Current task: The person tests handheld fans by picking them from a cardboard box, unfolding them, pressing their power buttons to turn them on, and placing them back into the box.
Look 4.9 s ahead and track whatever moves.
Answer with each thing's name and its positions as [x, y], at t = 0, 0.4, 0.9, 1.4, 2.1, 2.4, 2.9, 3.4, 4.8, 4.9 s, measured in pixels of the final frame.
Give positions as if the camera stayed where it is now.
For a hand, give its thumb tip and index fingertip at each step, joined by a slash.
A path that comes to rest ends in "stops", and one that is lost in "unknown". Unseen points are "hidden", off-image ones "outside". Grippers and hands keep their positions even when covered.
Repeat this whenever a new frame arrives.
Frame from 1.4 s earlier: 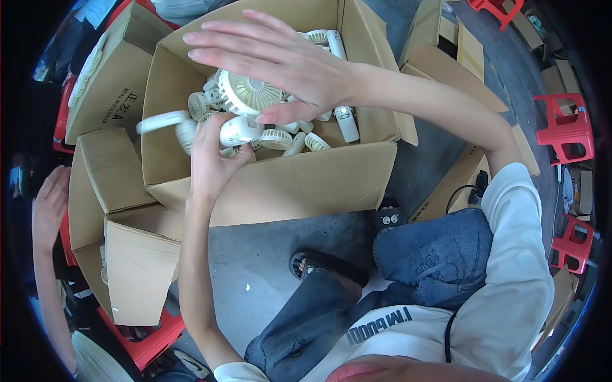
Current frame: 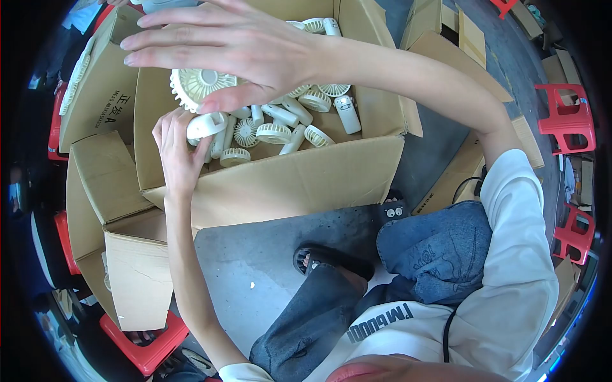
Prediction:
white handheld fan: [205, 103] [178, 88] [205, 71] [234, 33] [229, 42] [258, 52] stops
white handheld fan: [274, 131] [274, 131] [274, 131] [274, 131] [274, 131] [274, 131] [276, 134] [240, 86] [205, 113] [207, 107]
left hand: [208, 132]/[194, 112] [185, 88]/[190, 84] [195, 81]/[192, 71] [109, 119]/[141, 91] [108, 269]/[113, 292] [248, 329]/[251, 377] [185, 87]/[206, 89] [218, 108]/[241, 100] [171, 160]/[228, 125] [187, 140]/[223, 121]
right hand: [195, 119]/[134, 74] [194, 73]/[194, 48] [212, 75]/[211, 62] [246, 44]/[241, 32] [254, 46]/[246, 32] [264, 140]/[264, 128] [272, 144]/[272, 131] [233, 31]/[218, 61] [194, 122]/[192, 133] [200, 119]/[202, 131]

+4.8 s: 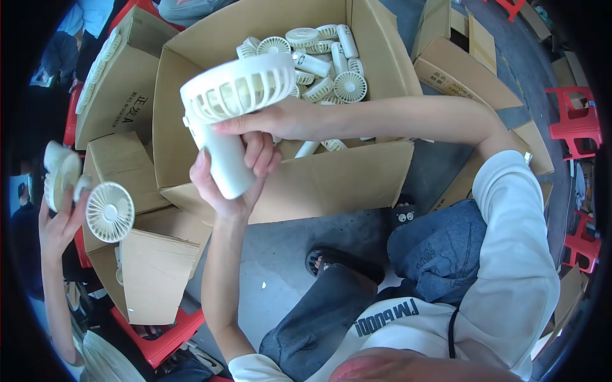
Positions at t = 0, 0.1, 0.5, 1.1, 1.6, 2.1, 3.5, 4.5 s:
white handheld fan: [228, 117] [228, 111] [218, 110] [229, 112] [236, 103] [228, 146] [229, 140] [237, 155]
left hand: [192, 158]/[246, 128] [208, 140]/[241, 124] [270, 137]/[226, 111] [262, 150]/[226, 117] [134, 170]/[144, 115] [184, 277]/[107, 107] [156, 211]/[142, 79] [139, 277]/[105, 121]
right hand: [215, 124]/[212, 134] [220, 121]/[221, 133] [219, 138]/[222, 136] [251, 155]/[248, 133] [252, 150]/[234, 123] [265, 181]/[240, 157] [257, 174]/[242, 146] [287, 163]/[264, 152]

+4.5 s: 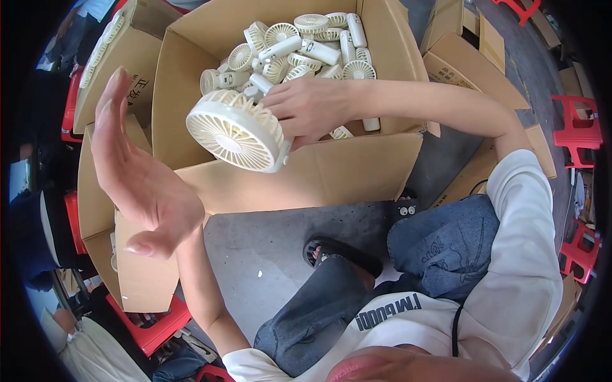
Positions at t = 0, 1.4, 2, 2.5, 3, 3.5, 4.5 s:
white handheld fan: [243, 132] [243, 109] [240, 121] [249, 148] [247, 80] [286, 58] hidden
left hand: [128, 268]/[99, 95] [139, 123]/[155, 55] [163, 150]/[179, 60] [164, 192]/[182, 69] [156, 125]/[177, 58] [227, 87]/[232, 79] [219, 155]/[224, 129]
right hand: [291, 149]/[267, 136] [249, 139]/[245, 137] [269, 165]/[253, 139] [287, 169]/[263, 151] [274, 108]/[258, 87] [312, 69]/[299, 58] [291, 84]/[267, 74]

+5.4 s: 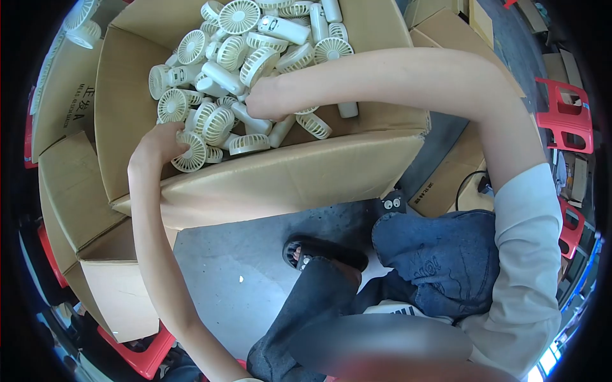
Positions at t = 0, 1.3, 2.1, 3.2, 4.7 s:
white handheld fan: [248, 144] [211, 114] [203, 140] [223, 153] [224, 151]
left hand: [184, 149]/[180, 128] [185, 95]/[187, 82] [202, 175]/[235, 146] [246, 187]/[250, 157] [240, 185]/[249, 157]
right hand: [278, 113]/[273, 109] [200, 89]/[217, 97] [190, 22]/[168, 22] [197, 70]/[172, 61] [190, 88]/[167, 74]

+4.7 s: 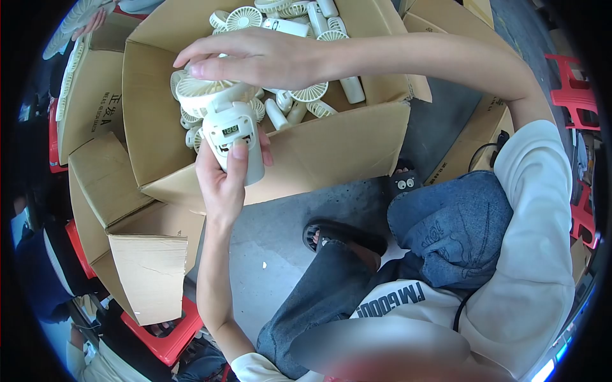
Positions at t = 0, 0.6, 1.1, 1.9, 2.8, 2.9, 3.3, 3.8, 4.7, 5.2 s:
white handheld fan: [225, 117] [223, 119] [222, 121] [223, 117] [167, 97] [178, 95] [191, 100] [196, 134] [220, 42] [221, 47]
left hand: [237, 140]/[249, 125] [236, 144]/[246, 123] [237, 143]/[248, 124] [240, 141]/[252, 126] [191, 117]/[182, 92] [175, 124]/[184, 96] [102, 224]/[71, 110] [172, 226]/[108, 110] [163, 134]/[147, 91] [185, 103]/[174, 79]

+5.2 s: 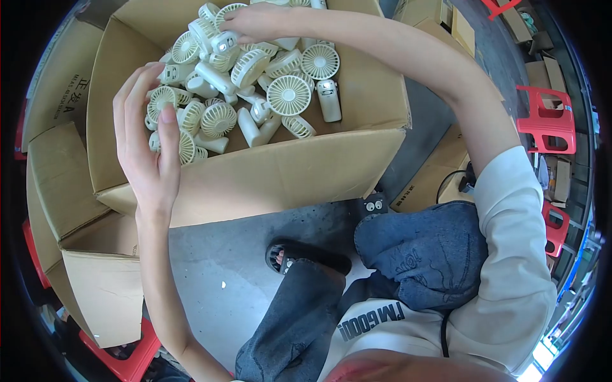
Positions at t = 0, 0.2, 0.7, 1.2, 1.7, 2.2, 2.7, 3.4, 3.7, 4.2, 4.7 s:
white handheld fan: [214, 40] [231, 30] [231, 30] [231, 30] [231, 30] [231, 30] [231, 30] hidden hidden hidden hidden
white handheld fan: [285, 128] [285, 128] [285, 128] [285, 128] [285, 128] [290, 130] [297, 118] [212, 84] [124, 99] [180, 118] [193, 120]
left hand: [169, 100]/[161, 66] [175, 95]/[170, 62] [195, 94]/[196, 60] [225, 123]/[225, 114] [227, 131]/[227, 152] [227, 130]/[225, 148] [229, 134]/[228, 139] [231, 142]/[216, 97] [131, 172]/[151, 106] [220, 176]/[189, 132] [225, 173]/[204, 135]
right hand: [241, 37]/[233, 30] [241, 39]/[231, 29] [278, 106]/[268, 89] [293, 128]/[283, 127] [298, 132]/[300, 130] [300, 120]/[287, 133] [316, 113]/[291, 120] [202, 6]/[179, 44] outside [172, 57]/[124, 31] [186, 78]/[129, 42]

